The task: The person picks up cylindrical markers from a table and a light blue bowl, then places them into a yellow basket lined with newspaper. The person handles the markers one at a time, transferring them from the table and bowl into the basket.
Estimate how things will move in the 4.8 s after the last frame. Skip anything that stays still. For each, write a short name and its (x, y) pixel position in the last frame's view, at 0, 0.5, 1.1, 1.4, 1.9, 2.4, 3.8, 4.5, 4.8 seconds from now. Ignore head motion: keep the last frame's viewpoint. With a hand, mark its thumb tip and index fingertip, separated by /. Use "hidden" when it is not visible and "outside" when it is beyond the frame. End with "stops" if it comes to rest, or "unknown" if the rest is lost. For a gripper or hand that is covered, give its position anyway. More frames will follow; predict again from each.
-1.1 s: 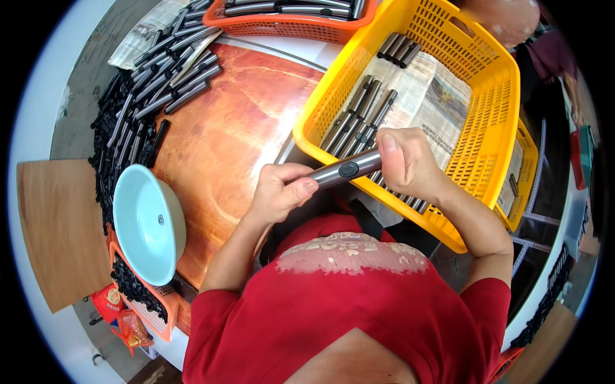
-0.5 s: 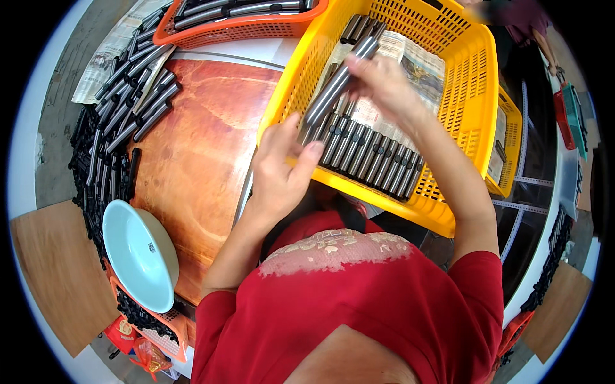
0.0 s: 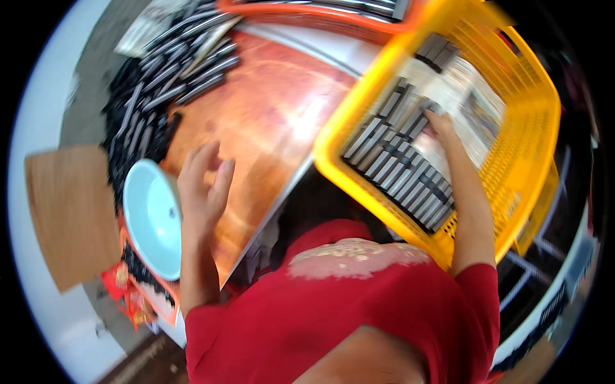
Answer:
gray metallic marker with black band: hidden hidden hidden (140, 117) (209, 130) (333, 204) (447, 110) (420, 120) (419, 119)
left hand: (227, 163)/(218, 146) (151, 133)/(146, 125) (155, 131)/(151, 109) (137, 128)/(136, 119) (150, 139)/(158, 126) (271, 195)/(296, 184) (393, 185)/(392, 155) (389, 186)/(393, 167) (390, 188)/(394, 169)
right hand: (425, 109)/(424, 112) (418, 123)/(424, 133) (418, 138)/(424, 143) (419, 135)/(427, 138) (365, 139)/(367, 124) (380, 215)/(404, 211) (443, 96)/(443, 110) (421, 118)/(424, 125) (418, 117)/(422, 126)

